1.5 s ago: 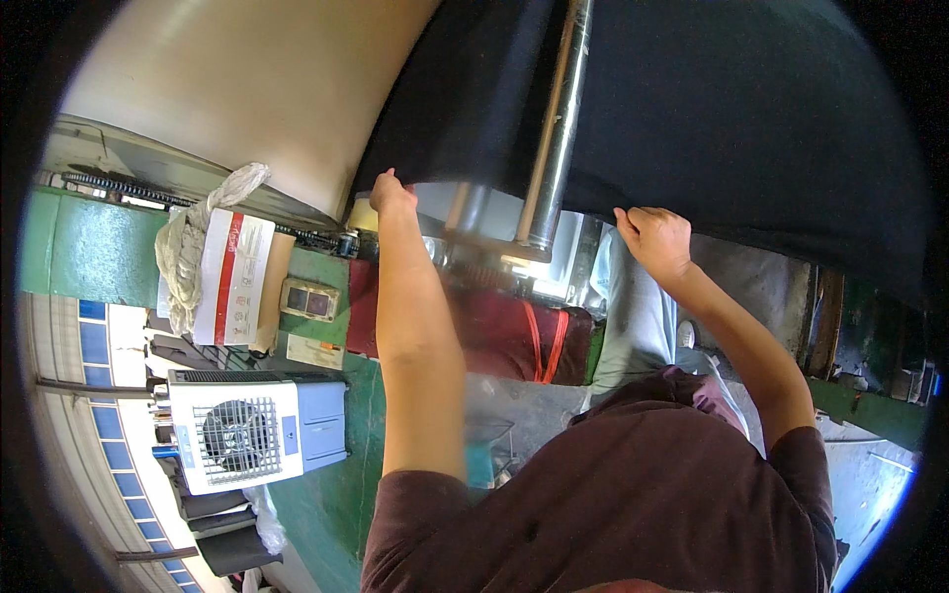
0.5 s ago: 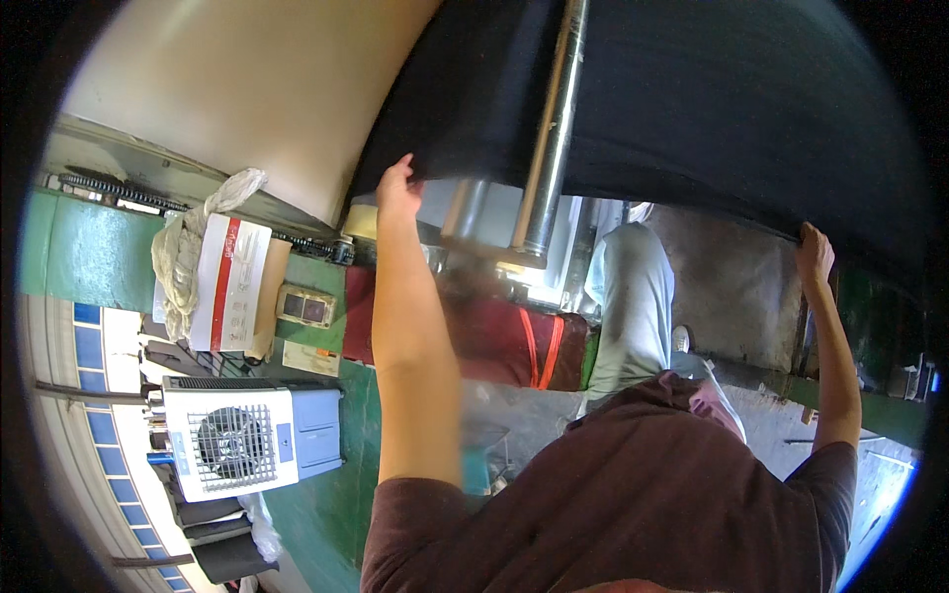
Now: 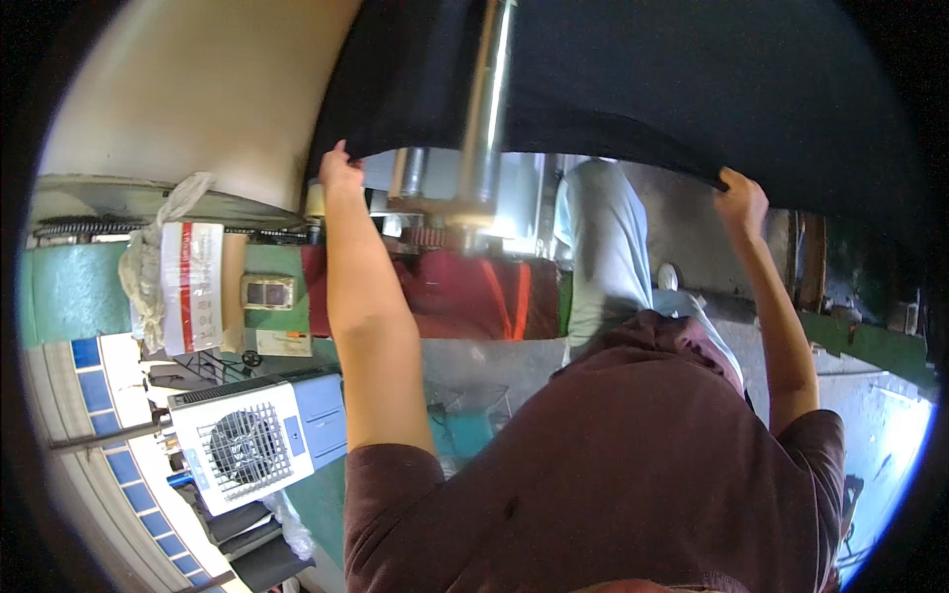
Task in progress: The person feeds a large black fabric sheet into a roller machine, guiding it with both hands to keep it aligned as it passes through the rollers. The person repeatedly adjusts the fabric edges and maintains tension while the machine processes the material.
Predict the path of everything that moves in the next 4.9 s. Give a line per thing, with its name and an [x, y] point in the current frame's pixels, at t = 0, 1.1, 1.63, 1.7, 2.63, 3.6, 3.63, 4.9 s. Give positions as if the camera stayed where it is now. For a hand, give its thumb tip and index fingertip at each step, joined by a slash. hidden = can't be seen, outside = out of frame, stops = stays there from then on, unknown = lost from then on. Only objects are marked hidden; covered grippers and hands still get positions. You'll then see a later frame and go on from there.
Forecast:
large black fabric sheet: [608, 74] [603, 123] [623, 71] [629, 68] [600, 130] [611, 140] [612, 139] [587, 43]
right hand: [723, 189]/[724, 170] [571, 167]/[568, 164] [745, 127]/[746, 116] [780, 144]/[782, 135] [685, 175]/[699, 175] [543, 161]/[538, 158] [542, 157]/[538, 153] [719, 192]/[728, 195]

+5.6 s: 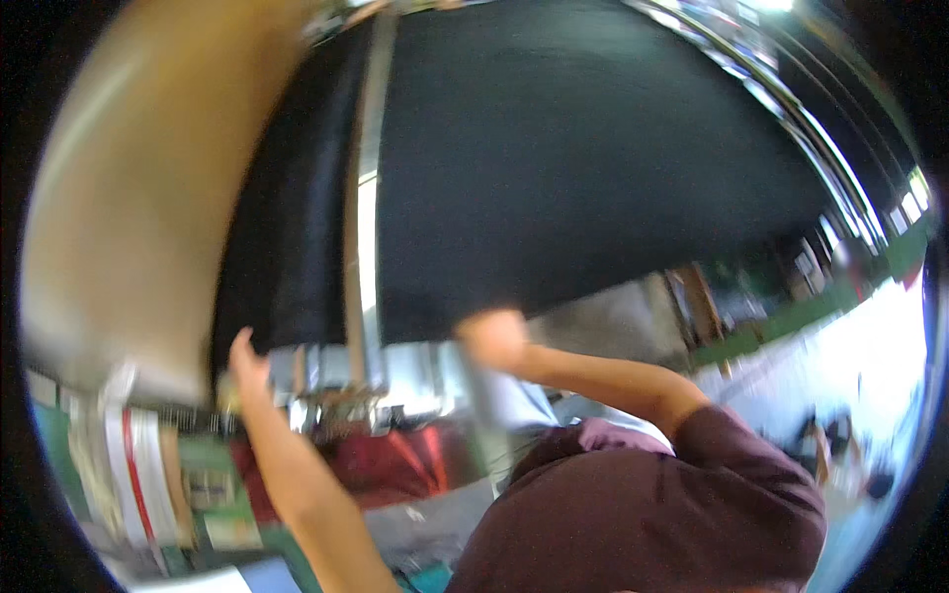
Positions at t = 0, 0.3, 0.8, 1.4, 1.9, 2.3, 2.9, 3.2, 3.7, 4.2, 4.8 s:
large black fabric sheet: [497, 163] [545, 163] [554, 150] [447, 201] [436, 204] [436, 194] [427, 197] [425, 193] [447, 190] stops
left hand: [249, 332]/[249, 323] [241, 334]/[240, 320] [238, 331]/[239, 318] [239, 340]/[237, 338] [242, 335]/[244, 340] [243, 335]/[238, 338] [243, 339]/[237, 341] [248, 335]/[246, 329] [247, 343]/[244, 335] [241, 346]/[239, 341] [247, 333]/[246, 332]
right hand: [475, 340]/[475, 339] [430, 345]/[431, 343] [602, 253]/[600, 251] [596, 299]/[601, 298] [545, 310]/[551, 310] [496, 323]/[498, 325] [420, 343]/[420, 346] [433, 322]/[435, 326] [617, 266]/[617, 251] [666, 234]/[667, 226] [613, 268]/[630, 289]

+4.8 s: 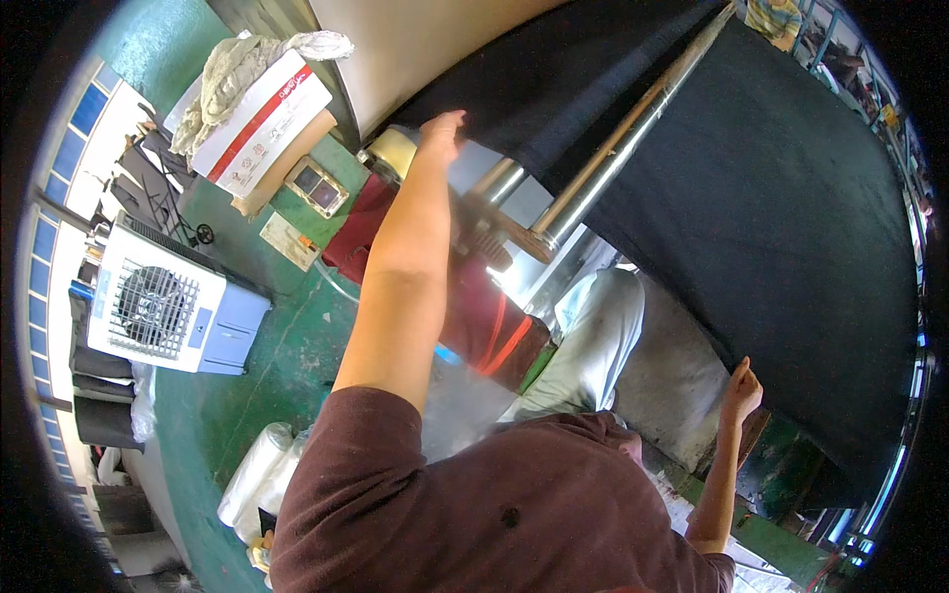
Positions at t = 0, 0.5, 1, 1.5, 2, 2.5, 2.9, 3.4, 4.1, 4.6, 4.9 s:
large black fabric sheet: [719, 185] [714, 185] [712, 181] [706, 181] [704, 166] [706, 174] [709, 190] [720, 191] [713, 172] [705, 167] [705, 166]
left hand: [457, 117]/[456, 116] [438, 121]/[437, 125] [452, 116]/[447, 120] [450, 121]/[439, 121] [476, 136]/[481, 122] [423, 129]/[423, 127] [442, 123]/[441, 118] [457, 118]/[449, 120] [446, 125]/[438, 123] [459, 117]/[452, 116] [444, 124]/[445, 114]
right hand: [749, 358]/[742, 385] [718, 328]/[713, 355] [663, 292]/[666, 317] [604, 256]/[620, 279] [587, 239]/[588, 237] [777, 345]/[787, 337] [748, 370]/[752, 374] [705, 346]/[710, 353] [633, 299]/[641, 306] [592, 260]/[594, 264] [588, 237]/[587, 238]

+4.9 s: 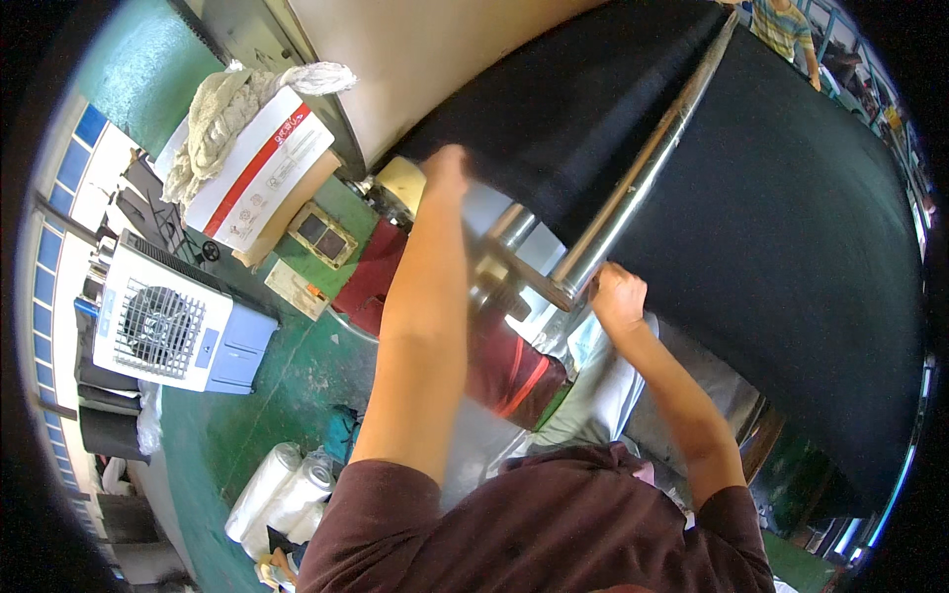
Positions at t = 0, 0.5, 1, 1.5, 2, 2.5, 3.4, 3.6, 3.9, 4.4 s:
large black fabric sheet: [727, 200] [733, 201] [739, 208] [736, 208] [728, 204] [731, 201] [733, 219] [727, 222] [719, 229] [721, 231]
left hand: [460, 152]/[461, 142] [473, 146]/[474, 143] [457, 145]/[456, 148] [461, 147]/[455, 153] [449, 149]/[446, 154] [466, 153]/[467, 142] [459, 145]/[463, 142] [454, 147]/[456, 144] [436, 152]/[437, 151] [458, 143]/[459, 142]
right hand: [609, 275]/[608, 276] [774, 389]/[782, 380] [736, 395]/[740, 399] [703, 368]/[709, 374] [653, 332]/[659, 337] [609, 295]/[611, 296] [732, 389]/[736, 395] [713, 389]/[717, 391] [689, 373]/[691, 374] [653, 338]/[652, 340]

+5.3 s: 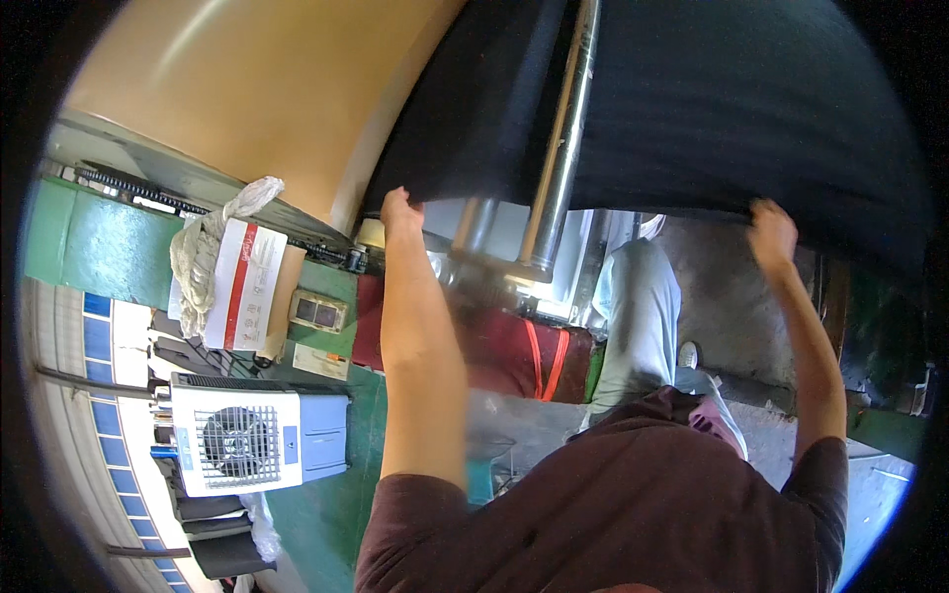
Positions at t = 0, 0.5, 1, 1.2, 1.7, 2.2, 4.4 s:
large black fabric sheet: [667, 111] [683, 124] [681, 115] [680, 109] [680, 112] [669, 99] [658, 92]
right hand: [760, 220]/[760, 209] [747, 295]/[752, 293] [697, 278]/[698, 280] [678, 268]/[679, 270] [610, 255]/[611, 258] [743, 216]/[743, 205] [680, 206]/[676, 203]

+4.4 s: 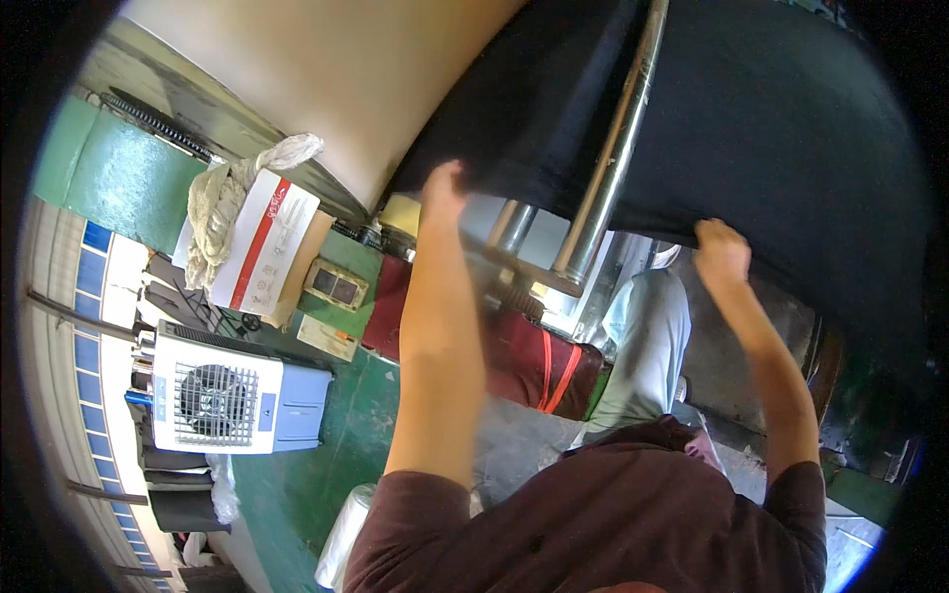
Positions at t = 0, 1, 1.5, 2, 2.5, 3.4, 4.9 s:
large black fabric sheet: [712, 133] [721, 152] [724, 145] [720, 142] [728, 128] [727, 152] [783, 127]
right hand: [710, 245]/[708, 242] [727, 324]/[729, 329] [684, 297]/[688, 300] [628, 274]/[630, 275] [784, 283]/[785, 274] [732, 330]/[735, 333] [804, 309]/[807, 308]

